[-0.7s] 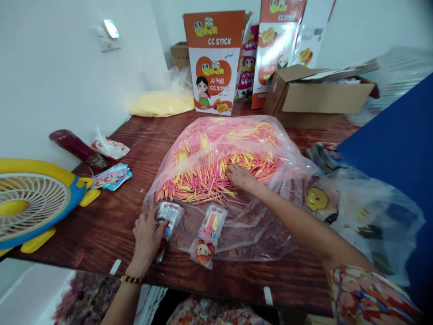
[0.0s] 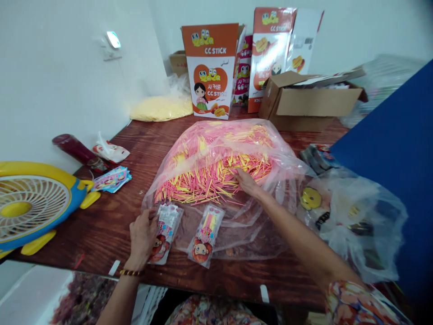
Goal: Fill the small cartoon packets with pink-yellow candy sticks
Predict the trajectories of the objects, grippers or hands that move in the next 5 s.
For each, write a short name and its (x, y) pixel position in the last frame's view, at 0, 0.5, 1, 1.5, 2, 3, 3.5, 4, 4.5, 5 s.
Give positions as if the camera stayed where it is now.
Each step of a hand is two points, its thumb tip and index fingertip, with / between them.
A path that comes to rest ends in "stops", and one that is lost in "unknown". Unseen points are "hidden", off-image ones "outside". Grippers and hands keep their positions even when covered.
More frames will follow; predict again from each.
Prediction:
small cartoon packet: (164, 232) (163, 233) (162, 232) (163, 233) (165, 232) (171, 234) (166, 234) (170, 235) (175, 234) (192, 237)
bunch of pink-yellow candy sticks: hidden hidden hidden (243, 180) (243, 189) (240, 193) (228, 188) (242, 188) (242, 191) (214, 197)
left hand: (157, 215)/(156, 213) (156, 214)/(156, 214) (157, 214)/(156, 213) (158, 216)/(156, 215) (160, 214)/(157, 211) (171, 216)/(168, 213) (167, 217)/(164, 216) (172, 216)/(169, 213) (178, 215)/(173, 213) (205, 212)/(201, 215)
right hand: (235, 176)/(231, 176) (232, 181)/(229, 181) (234, 176)/(233, 179) (237, 183)/(235, 183) (238, 192)/(236, 191) (237, 193)/(236, 196) (225, 196)/(227, 197) (236, 189)/(236, 191) (237, 192)/(235, 191) (214, 201)/(212, 204)

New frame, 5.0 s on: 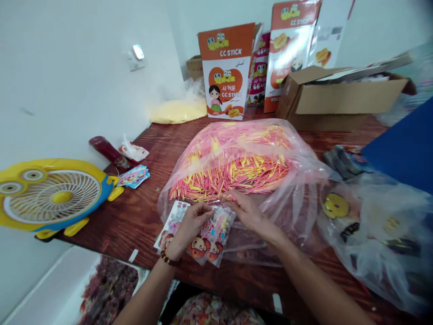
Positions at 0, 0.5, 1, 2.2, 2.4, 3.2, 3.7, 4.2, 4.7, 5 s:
small cartoon packet: (204, 234) (200, 239) (205, 235) (217, 213) (216, 212) (211, 220) (213, 220) (210, 223) (218, 234) (219, 234)
bunch of pink-yellow candy sticks: (227, 197) (219, 201) (235, 191) (216, 202) (215, 203) (215, 204) (215, 206) (213, 207) (221, 223) (222, 223)
left hand: (217, 211)/(213, 214) (214, 218)/(210, 224) (215, 215)/(215, 224) (214, 203)/(217, 202) (212, 201)/(216, 199) (219, 212)/(220, 210) (219, 214)/(221, 212) (216, 219)/(218, 214) (213, 235)/(212, 220) (210, 232)/(208, 218)
right hand: (226, 201)/(224, 203) (217, 208)/(216, 210) (235, 184)/(229, 186) (225, 203)/(227, 205) (222, 200)/(225, 203) (223, 197)/(227, 198) (220, 196)/(225, 200) (219, 198)/(223, 203) (230, 212)/(231, 212) (250, 186)/(249, 187)

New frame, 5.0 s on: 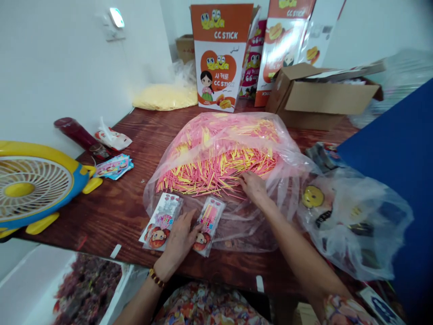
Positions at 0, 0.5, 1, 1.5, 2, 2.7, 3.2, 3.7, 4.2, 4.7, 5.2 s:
small cartoon packet: (162, 221) (167, 214) (167, 215) (167, 217) (168, 216) (164, 222) (161, 221) (170, 225) (194, 225) (193, 232) (197, 229)
bunch of pink-yellow candy sticks: hidden hidden hidden hidden (243, 178) (243, 183) (243, 184) (243, 181) (226, 184) (216, 190) (225, 185)
left hand: (199, 223)/(197, 210) (167, 211)/(165, 205) (166, 210)/(159, 200) (165, 207)/(159, 199) (166, 205)/(161, 198) (159, 202)/(158, 202) (158, 201)/(154, 199) (177, 204)/(173, 202) (208, 202)/(203, 206) (206, 205)/(202, 215) (209, 205)/(210, 211)
right hand: (239, 178)/(238, 180) (231, 172)/(229, 170) (234, 173)/(232, 173) (239, 175)/(235, 175) (238, 182)/(236, 180) (239, 184)/(237, 185) (239, 184)/(237, 184) (239, 180)/(238, 182) (223, 188)/(223, 189) (213, 195)/(213, 197) (224, 178)/(221, 177)

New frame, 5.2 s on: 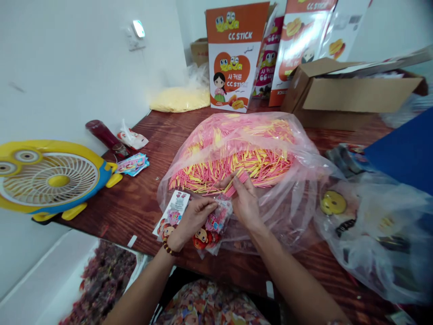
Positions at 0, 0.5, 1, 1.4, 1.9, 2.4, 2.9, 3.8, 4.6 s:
small cartoon packet: (206, 227) (212, 221) (214, 207) (214, 196) (211, 200) (213, 197) (213, 199) (220, 225) (218, 225)
bunch of pink-yellow candy sticks: (235, 184) (223, 191) (216, 193) (214, 187) (210, 190) (214, 185) (213, 188) (221, 215) hidden
left hand: (218, 204)/(219, 210) (218, 199)/(219, 204) (216, 192)/(219, 193) (213, 183)/(213, 179) (208, 181)/(212, 179) (207, 180)/(210, 177) (216, 189)/(212, 195) (213, 222)/(212, 209) (192, 210)/(191, 199)
right hand: (235, 177)/(231, 177) (226, 181)/(215, 183) (218, 177)/(212, 178) (233, 156)/(221, 158) (218, 181)/(220, 186) (221, 177)/(223, 181) (217, 185)/(220, 185) (231, 209)/(234, 213) (252, 179)/(249, 178)

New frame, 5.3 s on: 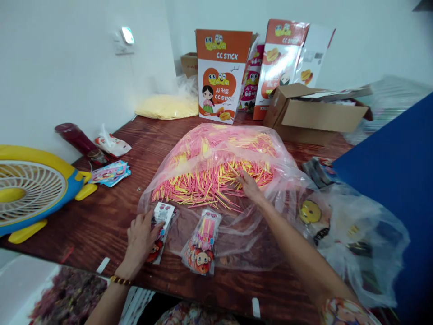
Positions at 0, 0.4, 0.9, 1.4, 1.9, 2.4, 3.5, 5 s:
small cartoon packet: (160, 227) (161, 225) (157, 231) (156, 230) (154, 232) (155, 231) (178, 242) (185, 245)
bunch of pink-yellow candy sticks: hidden (236, 178) (232, 182) (221, 194) (233, 191) (238, 190) (237, 195) (240, 196)
left hand: (159, 221)/(153, 213) (159, 219)/(155, 210) (154, 217)/(152, 214) (153, 218)/(152, 217) (151, 218)/(152, 219) (146, 216)/(148, 211) (179, 221)/(177, 219) (196, 221)/(192, 222)
right hand: (237, 176)/(236, 178) (232, 181)/(233, 178) (229, 182)/(231, 184) (220, 204)/(218, 202) (231, 196)/(226, 194) (233, 190)/(232, 191) (231, 195)/(234, 201) (236, 195)/(233, 197)

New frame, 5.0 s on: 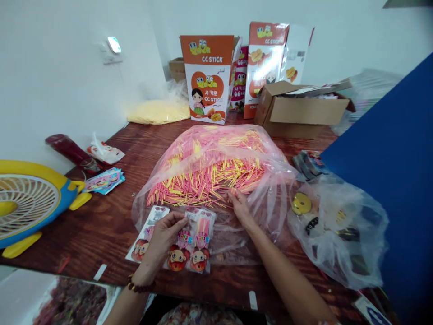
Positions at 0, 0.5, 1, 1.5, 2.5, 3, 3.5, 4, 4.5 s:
small cartoon packet: (180, 243) (182, 242) (185, 242) (190, 240) (200, 216) (197, 218) (194, 225) (189, 246) (198, 245)
bunch of pink-yellow candy sticks: (233, 192) (203, 202) (224, 193) (214, 200) (202, 205) (201, 204) (198, 207) (193, 226) (200, 231)
left hand: (190, 219)/(186, 220) (197, 217)/(195, 222) (198, 218)/(200, 225) (201, 216)/(202, 221) (196, 204)/(200, 201) (197, 204)/(199, 197) (203, 214)/(205, 212) (200, 232)/(196, 237) (192, 241)/(191, 233)
right hand: (229, 191)/(227, 194) (204, 208)/(201, 210) (220, 190)/(218, 189) (210, 197)/(204, 198) (209, 202)/(207, 202) (210, 195)/(213, 198) (202, 207)/(206, 208) (195, 216)/(199, 219) (201, 214)/(205, 219)

